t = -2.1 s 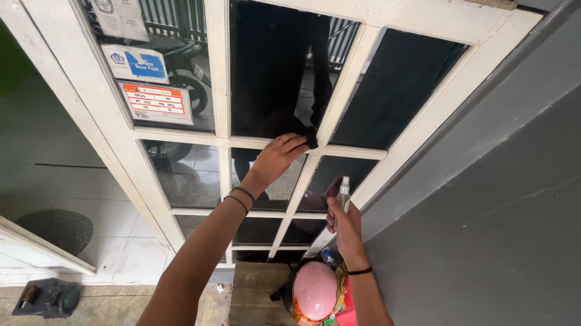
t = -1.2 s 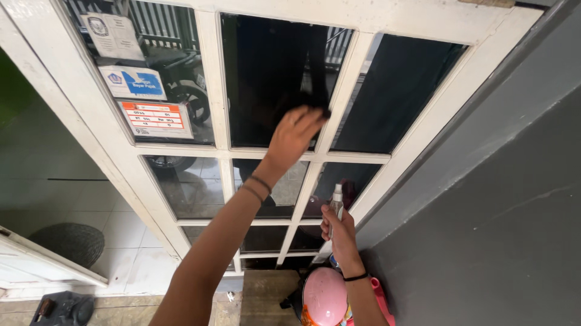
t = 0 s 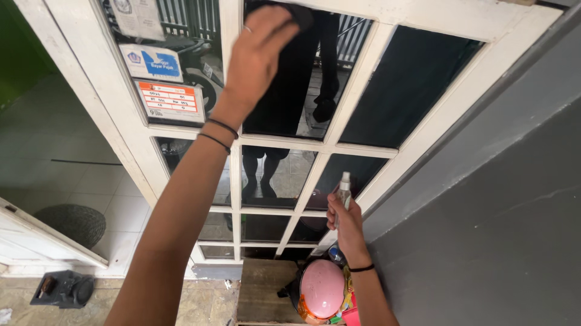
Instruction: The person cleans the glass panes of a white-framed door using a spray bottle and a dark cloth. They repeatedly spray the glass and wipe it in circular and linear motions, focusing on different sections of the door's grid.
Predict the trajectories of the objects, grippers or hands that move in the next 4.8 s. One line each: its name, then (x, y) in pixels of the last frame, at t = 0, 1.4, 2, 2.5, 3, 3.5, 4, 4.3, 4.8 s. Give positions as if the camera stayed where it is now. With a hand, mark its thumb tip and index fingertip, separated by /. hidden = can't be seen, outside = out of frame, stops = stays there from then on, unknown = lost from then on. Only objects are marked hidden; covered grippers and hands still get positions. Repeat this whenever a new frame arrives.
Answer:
dark cleaning cloth: (295, 16) (309, 19) (285, 63) (274, 109) (294, 25) (301, 121) (318, 21) (314, 95) (307, 127)
small clear spray bottle: (343, 194) (325, 187) (335, 192) (325, 206) (341, 186) (346, 194) (356, 191) (347, 194) (347, 198)
left hand: (273, 43)/(291, 26) (294, 45)/(308, 22) (275, 84)/(289, 66) (264, 124)/(280, 111) (270, 52)/(292, 31) (289, 136)/(303, 127) (295, 41)/(314, 23) (302, 110)/(320, 100) (293, 144)/(310, 133)
right hand: (331, 197)/(333, 203) (312, 191)/(314, 198) (323, 194)/(326, 204) (313, 208)/(316, 216) (329, 188)/(329, 194) (335, 196)/(335, 202) (345, 193)/(346, 200) (336, 196)/(339, 204) (336, 200)/(337, 207)

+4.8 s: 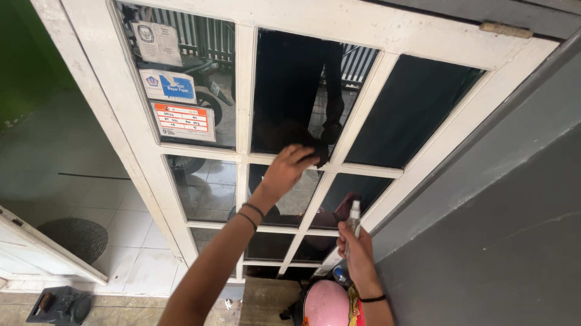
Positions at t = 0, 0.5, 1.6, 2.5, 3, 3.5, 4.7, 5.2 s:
dark cleaning cloth: (314, 151) (323, 114) (286, 156) (302, 154) (286, 63) (270, 147) (279, 149) (293, 104)
small clear spray bottle: (353, 222) (355, 201) (329, 207) (341, 208) (336, 206) (320, 214) (335, 215) (325, 213)
left hand: (300, 167)/(317, 157) (308, 128)/(323, 118) (275, 168)/(287, 159) (289, 169)/(302, 161) (269, 81)/(281, 68) (260, 168)/(272, 152) (268, 161)/(285, 144) (280, 118)/(297, 100)
right hand: (342, 224)/(343, 231) (343, 203)/(344, 211) (318, 211)/(320, 218) (329, 211)/(333, 220) (325, 210)/(324, 216) (310, 217)/(311, 226) (323, 219)/(326, 228) (315, 215)/(316, 224)

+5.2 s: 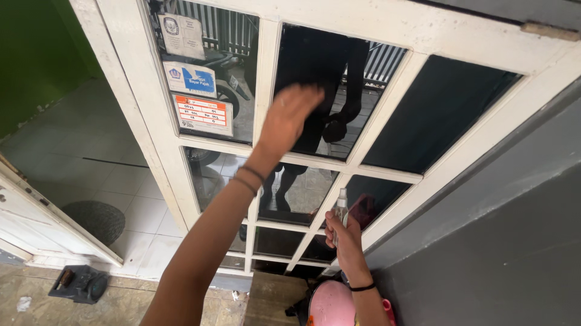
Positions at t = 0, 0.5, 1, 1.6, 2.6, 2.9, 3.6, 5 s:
dark cleaning cloth: (317, 96) (308, 136) (344, 89) (320, 135) (334, 194) (327, 200) (323, 201) (319, 202)
small clear spray bottle: (340, 210) (352, 213) (347, 213) (353, 212) (372, 183) (368, 188) (357, 187) (303, 180)
left hand: (302, 110)/(321, 92) (294, 146)/(313, 132) (324, 105)/(342, 89) (306, 144)/(323, 131) (333, 188)/(338, 180) (323, 174)/(326, 186) (325, 186)/(324, 184) (314, 191)/(318, 187)
right hand: (329, 212)/(330, 220) (339, 217)/(341, 224) (334, 215)/(331, 220) (341, 215)/(342, 222) (344, 193)/(352, 187) (339, 200)/(351, 193) (335, 195)/(345, 193) (342, 190)/(320, 185)

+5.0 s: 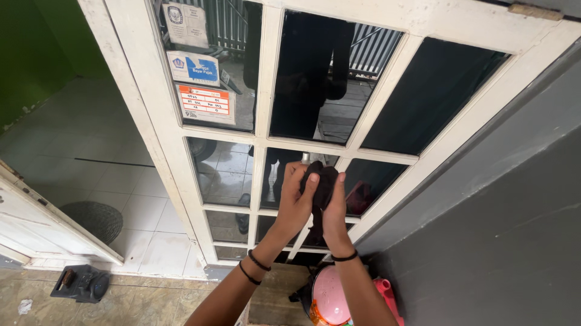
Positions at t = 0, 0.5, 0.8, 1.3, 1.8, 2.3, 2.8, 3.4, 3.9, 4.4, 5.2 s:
dark cleaning cloth: (320, 187) (307, 191) (361, 137) (359, 52) (304, 80) (321, 63) (308, 43) (295, 117) (301, 77) (288, 115) (336, 69)
small clear spray bottle: (304, 167) (284, 162) (262, 157) (244, 140) (241, 143) (239, 142) (235, 141) (236, 151) (238, 158) (239, 159) (266, 83)
left hand: (315, 176)/(319, 173) (305, 171)/(303, 166) (277, 157)/(275, 139) (256, 140)/(236, 117) (253, 145)/(236, 121) (252, 143)/(235, 119) (248, 143)/(230, 120) (248, 153)/(232, 128) (250, 157)/(234, 134) (252, 160)/(237, 137) (285, 72)/(280, 96)
right hand: (342, 175)/(319, 172) (313, 182)/(305, 177) (371, 128)/(377, 119) (341, 58)/(354, 36) (299, 96)/(284, 85) (310, 68)/(302, 47) (295, 50)/(289, 36) (287, 128)/(281, 122) (290, 89)/(283, 77) (284, 132)/(279, 126) (336, 84)/(331, 73)

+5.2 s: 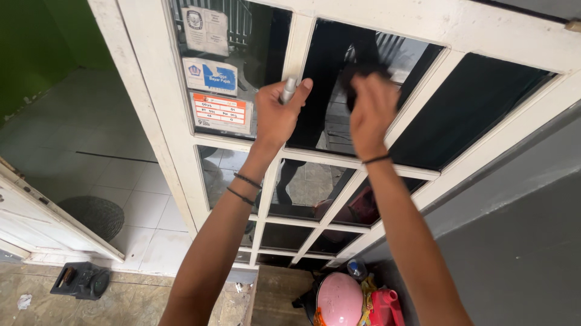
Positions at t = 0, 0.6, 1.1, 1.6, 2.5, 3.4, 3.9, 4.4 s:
dark cleaning cloth: (363, 79) (366, 54) (351, 60) (325, 118) (338, 40) (318, 70) (331, 52) (338, 85)
small clear spray bottle: (287, 93) (281, 98) (281, 100) (280, 101) (285, 115) (281, 107) stops
left hand: (309, 82)/(301, 107) (302, 89)/(296, 111) (302, 90)/(296, 112) (300, 91)/(295, 113) (281, 92)/(293, 115) (266, 85)/(291, 115) (265, 84)/(290, 114) (265, 88)/(290, 117)
right hand: (361, 95)/(357, 82) (379, 65)/(373, 44) (340, 77)/(341, 57) (311, 133)/(307, 126) (336, 61)/(334, 52) (318, 92)/(308, 72) (333, 70)/(324, 51) (327, 95)/(325, 86)

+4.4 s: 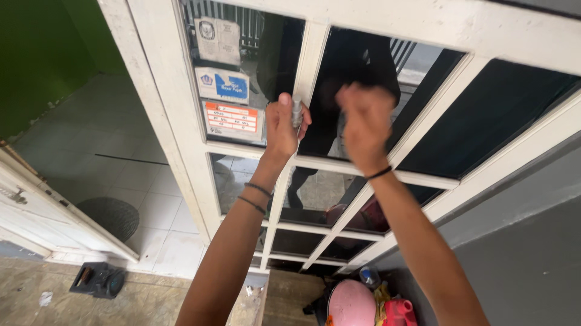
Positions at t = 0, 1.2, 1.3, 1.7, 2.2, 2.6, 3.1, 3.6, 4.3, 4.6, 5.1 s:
dark cleaning cloth: (356, 93) (350, 124) (377, 84) (351, 133) (354, 76) (359, 90) (344, 141) (394, 102) (407, 68) (409, 67) (367, 137)
right hand: (344, 103)/(342, 95) (347, 137)/(343, 134) (376, 94)/(377, 83) (352, 143)/(343, 132) (355, 93)/(349, 77) (356, 100)/(359, 88) (344, 146)/(337, 140) (395, 112)/(392, 101) (414, 70)/(414, 56) (403, 80)/(406, 59) (361, 149)/(358, 142)

